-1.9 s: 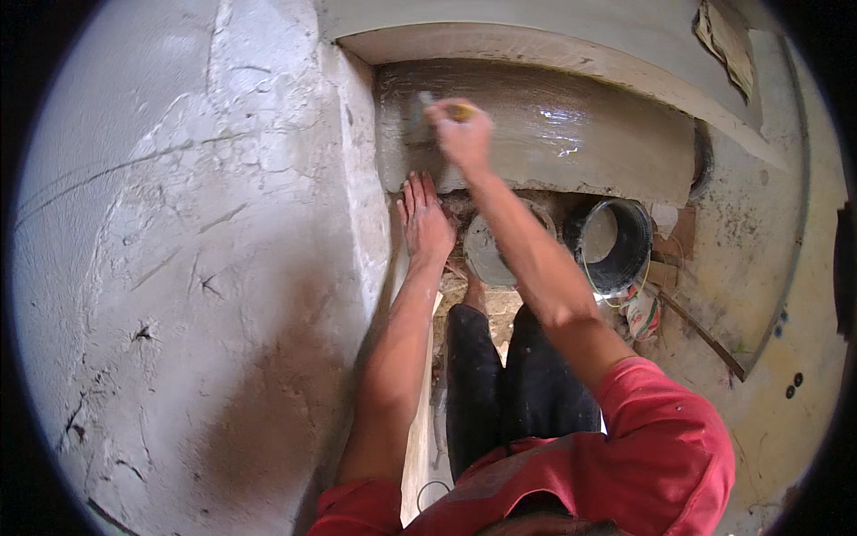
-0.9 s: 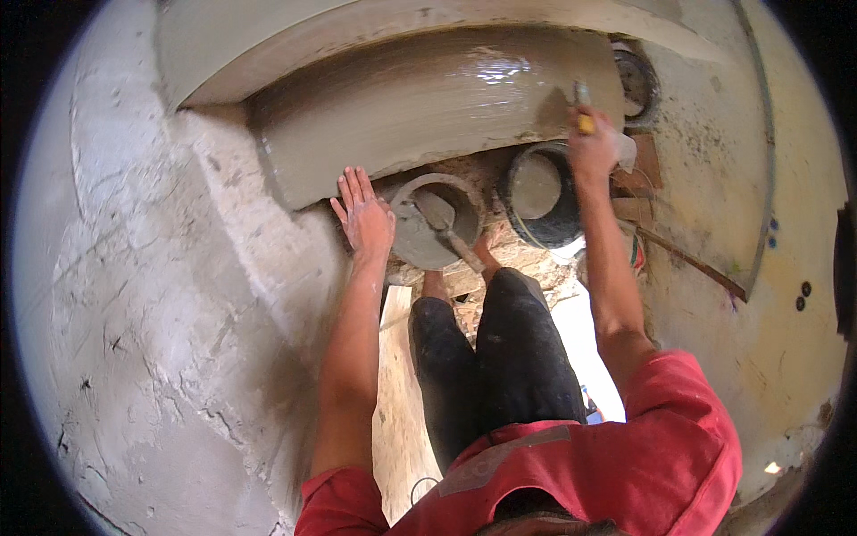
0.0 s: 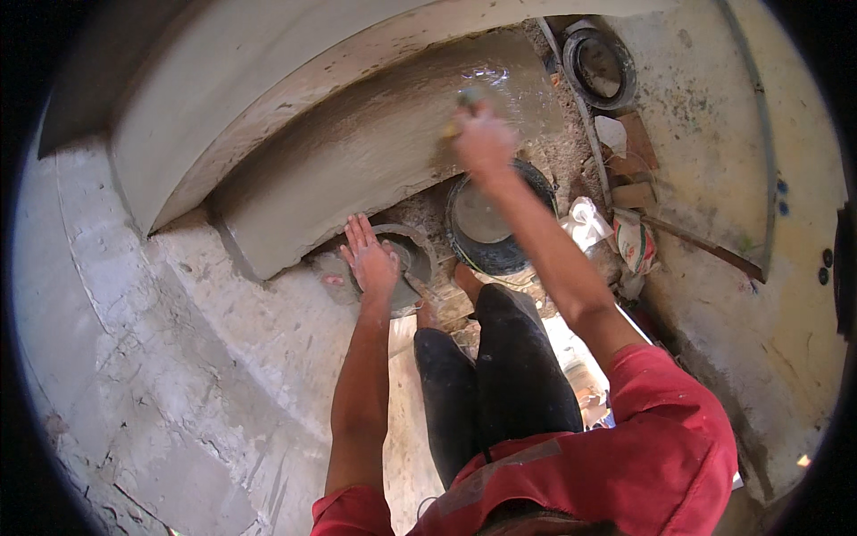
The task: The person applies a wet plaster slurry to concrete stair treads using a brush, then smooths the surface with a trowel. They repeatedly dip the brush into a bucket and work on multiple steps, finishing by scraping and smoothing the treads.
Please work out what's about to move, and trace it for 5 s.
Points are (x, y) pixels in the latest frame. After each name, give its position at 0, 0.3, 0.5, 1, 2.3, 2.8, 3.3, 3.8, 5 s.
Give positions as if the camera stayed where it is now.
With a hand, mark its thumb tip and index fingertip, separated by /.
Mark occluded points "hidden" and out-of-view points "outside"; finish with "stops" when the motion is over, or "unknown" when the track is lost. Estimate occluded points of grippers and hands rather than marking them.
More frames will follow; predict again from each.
paintbrush with yellow handle: (463, 110) (364, 123) (410, 103) (230, 229) (434, 110) (373, 190) (443, 184) (497, 221) (490, 249)
left hand: (388, 249)/(358, 215) (383, 246)/(350, 213) (370, 247)/(339, 218) (361, 271)/(337, 247) (363, 277)/(333, 250) (380, 261)/(350, 229) (403, 266)/(372, 237) (433, 335)/(422, 323) (385, 393)/(387, 396)
right hand: (463, 129)/(462, 116) (379, 152)/(369, 130) (410, 119)/(406, 100) (232, 230)/(235, 222) (450, 93)/(454, 95) (377, 215)/(375, 199) (444, 211)/(452, 199) (490, 249)/(492, 237) (533, 315)/(544, 313)

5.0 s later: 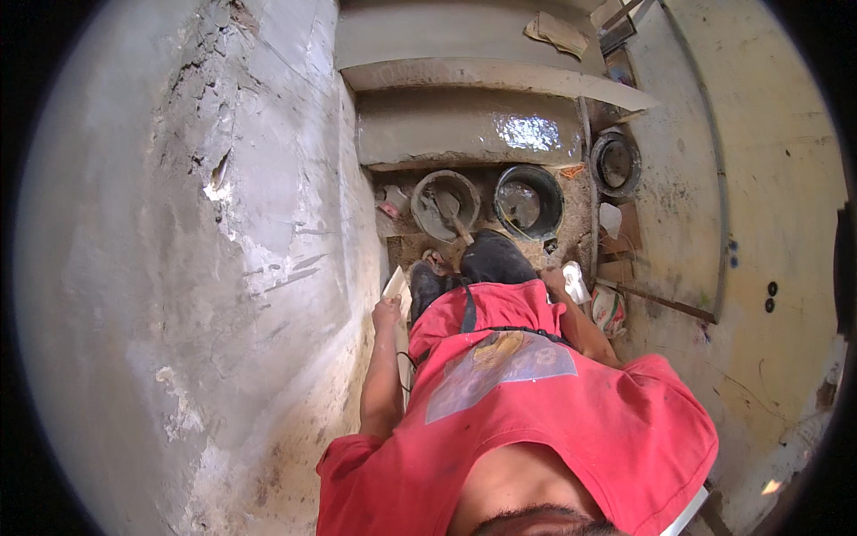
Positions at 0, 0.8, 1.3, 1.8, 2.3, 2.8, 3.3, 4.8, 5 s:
paintbrush with yellow handle: (513, 214) (513, 214) (513, 214) (513, 214) (513, 214) (513, 214) (519, 240) (513, 248) (512, 247)
black bucket with yellow handle: (528, 202) (528, 202) (528, 202) (528, 202) (528, 202) (526, 203) (541, 250) (522, 261) (522, 261)
grey cement-coated bucket: (445, 205) (445, 205) (445, 205) (445, 205) (445, 205) (445, 205) (445, 205) (444, 233) (441, 274)
pointed trowel with wooden handle: (451, 214) (451, 214) (451, 214) (451, 214) (451, 214) (451, 214) (451, 214) (456, 241) (455, 278)
left hand: (401, 294)/(396, 305) (441, 313)/(438, 320) (468, 314)/(461, 323) (491, 366)/(488, 363) (466, 367)/(470, 366) (446, 294)/(446, 292) (432, 344)/(435, 345) (445, 263)/(436, 260) (449, 303)/(439, 302)
right hand: (534, 270)/(540, 276) (571, 274)/(571, 277) (583, 256)/(581, 259) (570, 272)/(570, 270) (557, 262)/(559, 257) (524, 246)/(528, 235) (559, 231)/(570, 233) (531, 267)/(534, 271) (530, 267)/(533, 270)

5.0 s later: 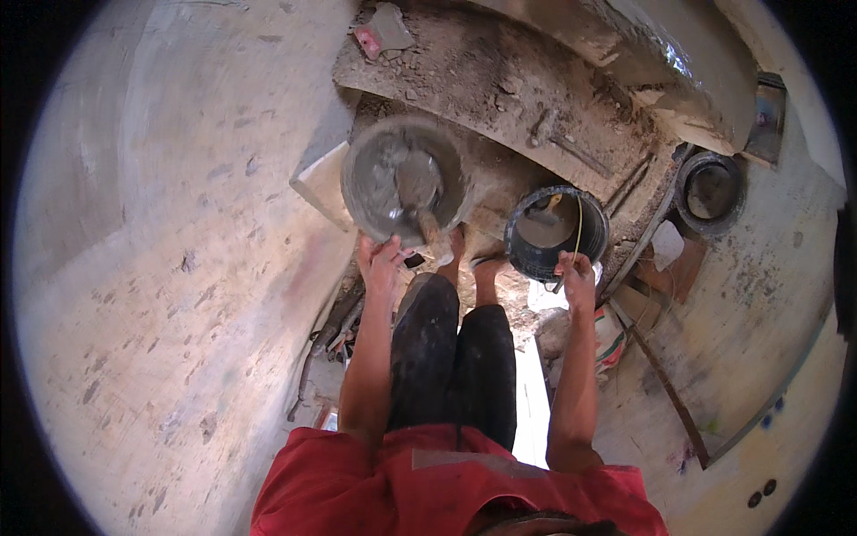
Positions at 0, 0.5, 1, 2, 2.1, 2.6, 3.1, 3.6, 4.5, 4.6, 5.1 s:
paintbrush with yellow handle: (553, 202) (553, 204) (592, 280) hidden hidden hidden hidden hidden hidden hidden hidden
black bucket with yellow handle: (556, 233) (555, 235) (582, 309) hidden hidden (570, 277) stops
grey cement-coated bucket: (403, 181) (404, 236) (469, 256) (615, 277) (615, 272) (614, 232) (600, 214) stops
pointed trowel with wooden handle: (423, 201) (416, 253) (473, 279) (615, 282) (615, 276) (620, 242) (606, 273) (603, 280) (599, 288) (597, 287) (593, 296)
hammer: (565, 141) (565, 141) (565, 141) (565, 141) (565, 141) (565, 141) (565, 141) (565, 141) (521, 212) (509, 209) (501, 220)
left hand: (396, 238)/(383, 228) (397, 278)/(387, 277) (431, 294)/(422, 282) (586, 276)/(584, 268) (589, 269)/(587, 261) (599, 224)/(597, 217) (603, 241)/(596, 240) (551, 184)/(559, 166) (547, 230)/(551, 224) (547, 225)/(548, 217) (603, 196)/(606, 216)
right hand: (564, 252)/(564, 258) (567, 261)/(569, 267) (614, 332)/(606, 341) (570, 288)/(566, 289) (579, 298)/(577, 302) (609, 248)/(600, 254) (582, 293)/(581, 294) (564, 311)/(573, 311) (564, 324)/(574, 324) (562, 325)/(572, 325) (554, 329)/(563, 331)

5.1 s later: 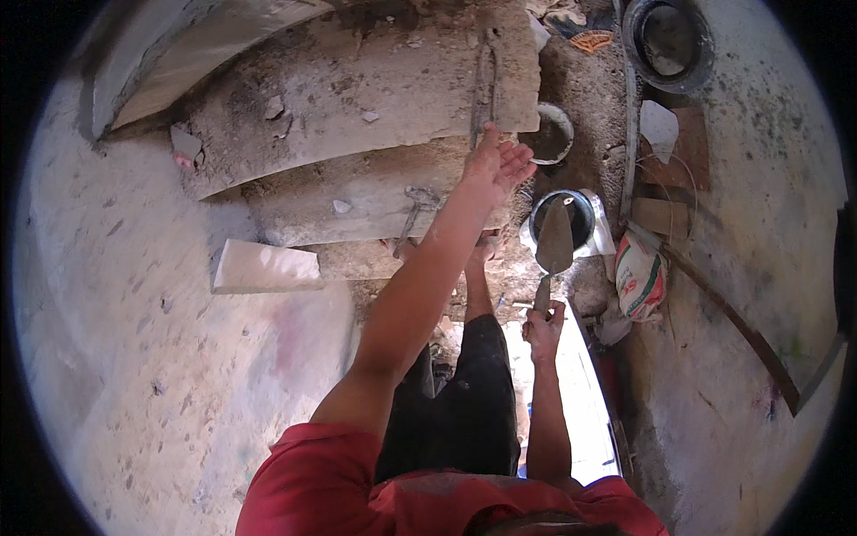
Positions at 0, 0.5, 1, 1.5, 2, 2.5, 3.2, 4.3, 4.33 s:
pointed trowel with wooden handle: (553, 251) (552, 259) (535, 130) (373, 90) (340, 106) (300, 77) (282, 82) (234, 153) (232, 157)
pair of metal chisels: (485, 87) (472, 164) (412, 180) stops
pink and grey plastic scraper: (185, 149) (185, 149) (185, 149) (185, 149) (185, 149) (185, 149) (185, 149) (270, 272) (273, 272)
left hand: (484, 123)/(510, 144) (448, 200)/(460, 208) (401, 202)/(400, 205) (423, 369)/(380, 341) (419, 354)/(382, 334) (418, 353)/(379, 329) (270, 238)/(273, 235) (288, 291)/(295, 294) (290, 290)/(297, 292)
right hand: (529, 310)/(545, 306) (529, 316)/(543, 313) (538, 210)/(563, 193) (399, 141)/(429, 126) (334, 137)/(358, 126) (303, 133)/(325, 116) (288, 121)/(300, 91) (255, 159)/(266, 134) (252, 157)/(261, 130)

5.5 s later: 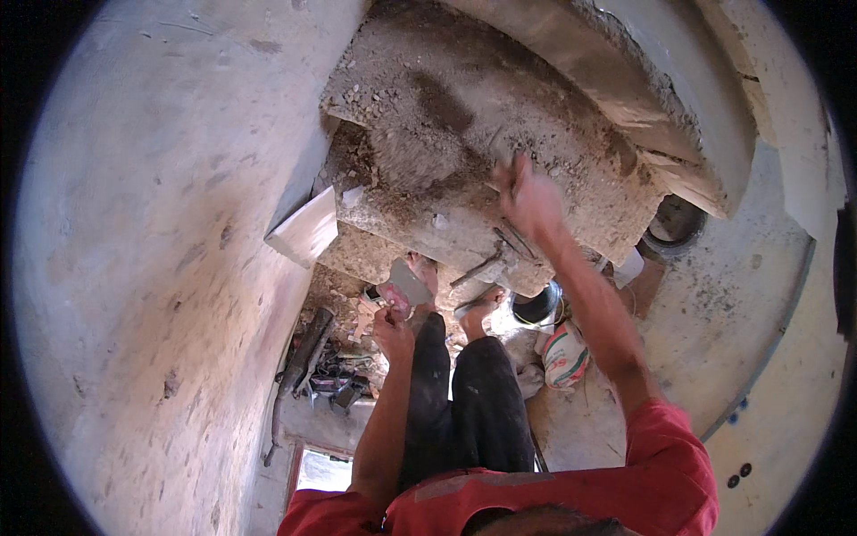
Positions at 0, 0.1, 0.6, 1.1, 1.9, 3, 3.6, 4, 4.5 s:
pointed trowel with wooden handle: (495, 145) (504, 87) (562, 99) (492, 156) (478, 178) (422, 157) (417, 72) (463, 113) (407, 74)
pink and grey plastic scraper: (403, 287) (401, 284) (397, 272) (405, 252) (384, 227) (381, 257) (381, 229) (405, 212) (403, 198)
left hand: (397, 307)/(392, 310) (396, 306)/(391, 308) (390, 296)/(386, 297) (395, 274)/(392, 276) (374, 249)/(371, 253) (374, 280)/(372, 281) (373, 258)/(370, 259) (395, 230)/(388, 228) (368, 193)/(349, 169)
right hand: (500, 169)/(519, 163) (496, 147)/(515, 143) (571, 146)/(587, 134) (533, 213)/(550, 206) (462, 244)/(481, 242) (441, 204)/(465, 199) (427, 136)/(450, 126) (457, 181)/(478, 175) (418, 147)/(440, 135)

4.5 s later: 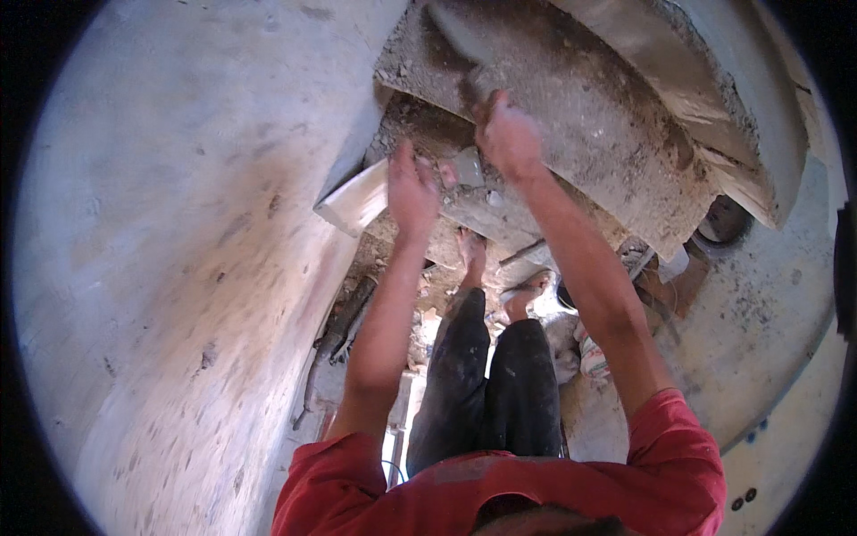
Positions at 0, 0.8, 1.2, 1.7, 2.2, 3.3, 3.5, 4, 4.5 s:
pointed trowel with wooden handle: (465, 47) (479, 45) (461, 71) (443, 85) (518, 168) (616, 181) (605, 170) (619, 175) (616, 179)
left hand: (423, 165)/(404, 140) (454, 209)/(438, 183) (372, 115)/(349, 93) (384, 130)/(360, 110) (456, 106)/(440, 78) (522, 81)/(513, 53) stops
right hand: (477, 122)/(499, 111) (483, 104)/(491, 117) (467, 110)/(470, 140) (447, 123)/(453, 145) (532, 191)/(533, 197) (552, 213)/(556, 210) (555, 211)/(557, 209) (555, 204)/(560, 205) (549, 206)/(553, 203)

